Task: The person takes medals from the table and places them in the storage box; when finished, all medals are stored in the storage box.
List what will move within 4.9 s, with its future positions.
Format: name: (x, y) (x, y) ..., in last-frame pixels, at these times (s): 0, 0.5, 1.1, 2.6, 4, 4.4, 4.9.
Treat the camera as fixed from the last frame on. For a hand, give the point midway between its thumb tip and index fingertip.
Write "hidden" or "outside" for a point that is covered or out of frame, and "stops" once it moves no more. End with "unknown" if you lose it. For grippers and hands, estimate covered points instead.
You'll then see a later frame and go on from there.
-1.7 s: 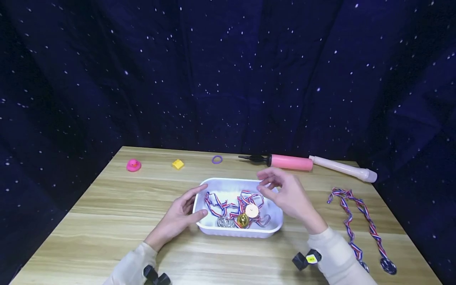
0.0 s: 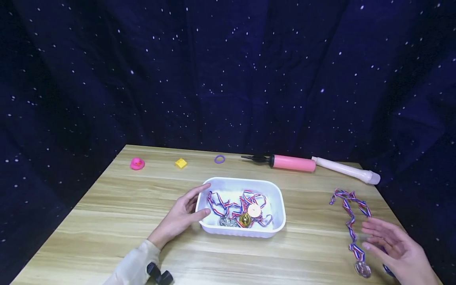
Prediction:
silver medal with striped ribbon: (363, 269) (363, 269) (357, 264) (354, 246) (348, 186) (340, 170) (335, 136)
right hand: (359, 229) (355, 245) (346, 257) (345, 242) (339, 181) (332, 165) (328, 131)

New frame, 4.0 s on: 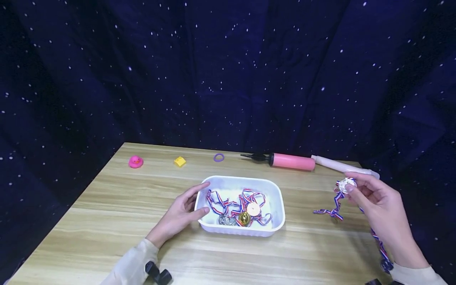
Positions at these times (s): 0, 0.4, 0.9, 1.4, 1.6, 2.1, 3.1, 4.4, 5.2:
silver medal with striped ribbon: (348, 186) (340, 169) (336, 136) (300, 131) (286, 138) (268, 164) (254, 213) (254, 222) (254, 222)
right hand: (339, 181) (332, 164) (329, 130) (296, 126) (283, 133) (264, 159) (252, 209) (302, 179) (376, 217)

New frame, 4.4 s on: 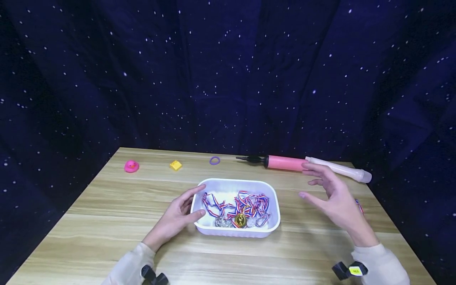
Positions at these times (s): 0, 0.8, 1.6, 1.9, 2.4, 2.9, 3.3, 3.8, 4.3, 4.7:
silver medal with striped ribbon: (383, 264) (383, 264) (382, 264) (383, 261) (381, 252) (373, 245) (362, 236) (355, 209) (347, 175) (334, 148)
right hand: (296, 179) (369, 215) (372, 249) (370, 253) (374, 245) (361, 239) (352, 230) (346, 205) (337, 171) (324, 145)

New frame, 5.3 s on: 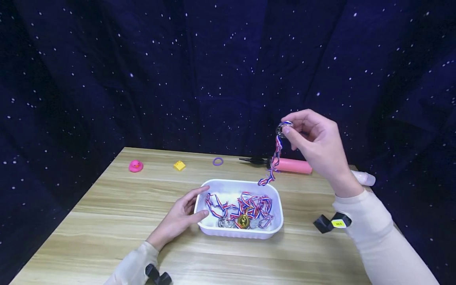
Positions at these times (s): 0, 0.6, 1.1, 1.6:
silver medal with striped ribbon: (284, 129) (232, 159) (224, 194) (223, 215)
right hand: (279, 126) (229, 157) (221, 189) (221, 209)

